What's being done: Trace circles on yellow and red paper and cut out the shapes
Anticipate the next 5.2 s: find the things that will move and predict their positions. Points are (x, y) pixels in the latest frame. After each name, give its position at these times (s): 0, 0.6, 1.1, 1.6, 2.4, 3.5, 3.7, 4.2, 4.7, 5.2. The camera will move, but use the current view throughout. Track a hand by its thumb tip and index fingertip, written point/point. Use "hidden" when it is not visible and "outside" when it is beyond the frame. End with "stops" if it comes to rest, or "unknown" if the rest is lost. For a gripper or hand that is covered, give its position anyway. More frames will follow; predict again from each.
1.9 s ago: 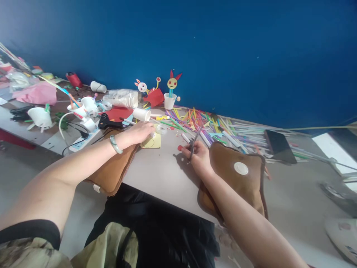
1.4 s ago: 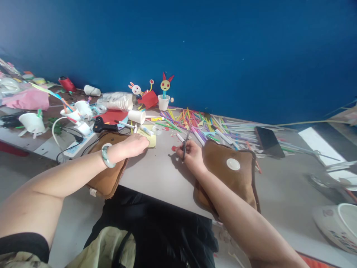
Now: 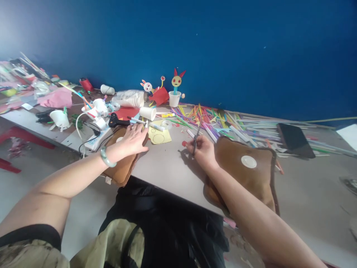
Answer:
dark-handled metal scissors: (195, 141) (195, 142) (196, 141) (196, 141) (195, 143) (196, 141) (196, 141) (195, 141) (189, 145) (187, 147)
small red paper piece: (184, 144) (184, 145) (184, 144) (186, 143) (183, 145) (184, 145) (183, 145) (183, 145) (180, 148) (179, 150)
brown hot water bag: (122, 158) (121, 155) (120, 148) (100, 141) (123, 156) stops
white paper cup: (148, 113) (148, 113) (148, 113) (148, 113) (148, 113) (140, 97) (139, 98) (136, 112) stops
left hand: (147, 145)/(148, 131) (132, 144)/(127, 137) (123, 143)/(124, 143) (96, 125)/(95, 130) (153, 135)/(155, 134) (145, 105)/(140, 90) (142, 106)/(139, 91) (152, 139)/(155, 136) (154, 135)/(155, 136) (155, 130)/(154, 128)
right hand: (183, 144)/(194, 144) (183, 143)/(193, 143) (184, 144)/(192, 143) (186, 144)/(192, 143) (184, 146)/(192, 145) (184, 145)/(192, 146) (184, 145)/(192, 145) (183, 144)/(192, 145) (178, 147)/(190, 148) (178, 150)/(190, 149)

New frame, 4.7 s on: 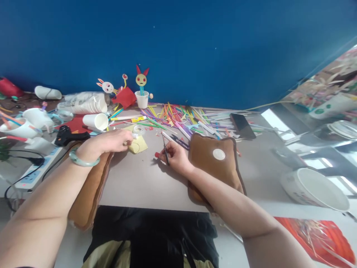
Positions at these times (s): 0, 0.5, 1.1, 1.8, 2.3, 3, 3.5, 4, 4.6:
dark-handled metal scissors: (165, 150) (164, 151) (164, 151) (165, 148) (172, 144) (174, 143) (177, 143) (175, 142) (168, 145)
small red paper piece: (157, 155) (156, 157) (156, 156) (156, 155) (161, 148) (161, 148) (162, 148) (148, 136) (156, 136)
yellow paper with traced circles: (138, 144) (137, 139) (131, 141) (112, 136) stops
left hand: (125, 146)/(126, 147) (125, 139)/(122, 138) (120, 144)/(120, 143) (129, 140)/(132, 139) (158, 150)/(165, 143) (162, 148)/(162, 148) (163, 149)/(161, 152) (148, 138)/(146, 140) (157, 138)/(153, 140)
right hand: (155, 155)/(167, 152) (155, 157)/(166, 153) (154, 157)/(165, 154) (154, 155)/(165, 153) (160, 149)/(170, 147) (161, 147)/(170, 147) (163, 146)/(171, 146) (163, 147)/(170, 146) (158, 151)/(167, 151)

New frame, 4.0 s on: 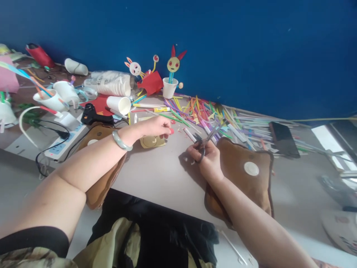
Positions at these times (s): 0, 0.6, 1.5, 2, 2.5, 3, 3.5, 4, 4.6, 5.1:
dark-handled metal scissors: (203, 144) (195, 145) (190, 146) stops
small red paper piece: (171, 131) (182, 133) (187, 127) (188, 128) (188, 128) (187, 127) (186, 128) (184, 128) stops
left hand: (172, 133)/(168, 134) (184, 136)/(178, 136) (188, 128)/(184, 133) (188, 129)/(183, 132) (188, 129)/(184, 132) (188, 129)/(183, 131) (186, 128)/(182, 131) (185, 127)/(181, 131) stops
right hand: (188, 147)/(195, 147) (183, 150)/(191, 152) (181, 153)/(190, 157) (181, 152)/(191, 159) stops

